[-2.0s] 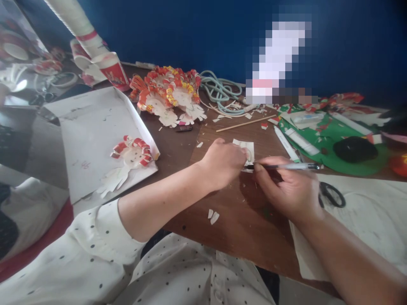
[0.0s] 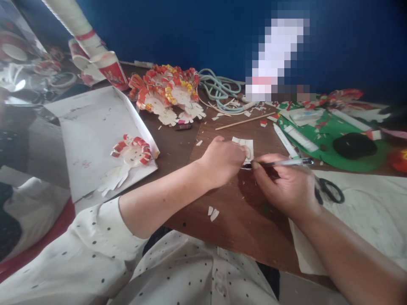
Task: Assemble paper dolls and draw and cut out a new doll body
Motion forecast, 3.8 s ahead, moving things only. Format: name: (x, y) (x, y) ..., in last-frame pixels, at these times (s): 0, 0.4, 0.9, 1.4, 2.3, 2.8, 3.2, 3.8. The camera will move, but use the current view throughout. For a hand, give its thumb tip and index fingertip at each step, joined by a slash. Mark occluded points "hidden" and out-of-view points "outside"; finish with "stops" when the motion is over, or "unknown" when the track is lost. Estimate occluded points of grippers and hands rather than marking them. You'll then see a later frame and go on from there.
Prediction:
black and clear ballpoint pen: (280, 164) (281, 162) (282, 157) (282, 160) (284, 165) (284, 164) (290, 162) (279, 174)
right hand: (256, 165)/(253, 166) (257, 163)/(254, 168) (256, 159)/(258, 163) (254, 162)/(256, 166) (257, 166)/(257, 167) (258, 165)/(256, 165) (262, 162)/(262, 163) (267, 172)/(259, 153)

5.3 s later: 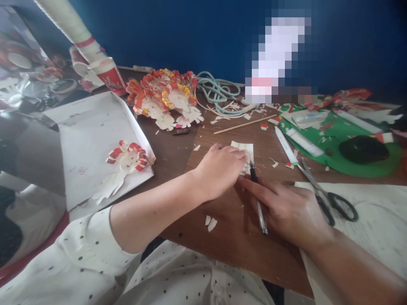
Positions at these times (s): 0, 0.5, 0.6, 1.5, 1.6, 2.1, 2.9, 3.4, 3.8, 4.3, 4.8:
black and clear ballpoint pen: (258, 200) (296, 199) (298, 190) (282, 190) stops
right hand: (253, 195)/(240, 179) (264, 186)/(258, 172) (266, 183)/(260, 170) (253, 182)/(249, 175) stops

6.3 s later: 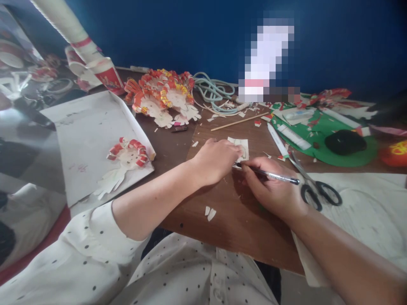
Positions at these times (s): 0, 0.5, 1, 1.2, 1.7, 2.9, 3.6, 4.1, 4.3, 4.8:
black and clear ballpoint pen: (267, 174) (268, 176) (271, 176) (273, 176) (285, 179) (261, 173) (260, 171) (260, 170) (260, 171) (279, 162)
left hand: (233, 157)/(241, 159) (233, 157)/(241, 158) (232, 157)/(242, 157) (232, 157)/(241, 157) (232, 158)/(241, 156) (229, 157)/(238, 159) (231, 183)/(230, 176) (231, 181)/(236, 162) (231, 179)/(234, 159) (231, 183)/(236, 161)
right hand: (246, 168)/(243, 165) (246, 170)/(243, 168) (248, 170)/(245, 169) (249, 170)/(246, 169) (258, 170)/(253, 161) (251, 168)/(245, 153) (250, 167)/(246, 153) (251, 166)/(246, 153) (250, 167)/(244, 151) (257, 154)/(250, 135)

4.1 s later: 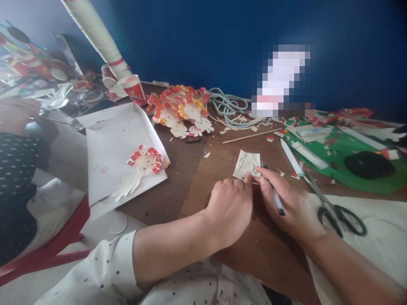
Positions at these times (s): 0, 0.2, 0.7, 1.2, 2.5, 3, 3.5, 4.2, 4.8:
black and clear ballpoint pen: (273, 188) (273, 189) (294, 183) (283, 181) (278, 178) (281, 172) (270, 166) (275, 173) (272, 172)
left hand: (242, 196)/(247, 176) (241, 193)/(245, 173) (241, 197)/(247, 175) (240, 196)/(245, 175) (240, 194)/(244, 176) (241, 194)/(245, 176) (242, 195)/(241, 188) (242, 193)/(241, 186) (241, 193)/(241, 190)
right hand: (264, 183)/(258, 168) (262, 184)/(256, 167) (271, 172)/(263, 153) (255, 175)/(252, 170) (252, 175)/(250, 173) (253, 172)/(253, 170) (249, 170)/(248, 171) stops

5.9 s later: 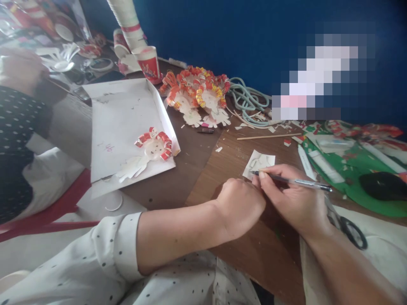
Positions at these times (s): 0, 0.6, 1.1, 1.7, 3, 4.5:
black and clear ballpoint pen: (291, 180) (299, 179) (295, 177) (294, 178) (293, 179) (300, 182)
left hand: (251, 195)/(249, 194) (249, 193)/(250, 185) (250, 193)/(247, 191) (251, 194)/(249, 191) (252, 196)/(249, 190) (253, 195)/(251, 188)
right hand: (264, 175)/(261, 174) (269, 170)/(268, 169) (267, 170)/(267, 170) (265, 171)/(265, 172) (263, 171)/(263, 170) (268, 171)/(267, 169)

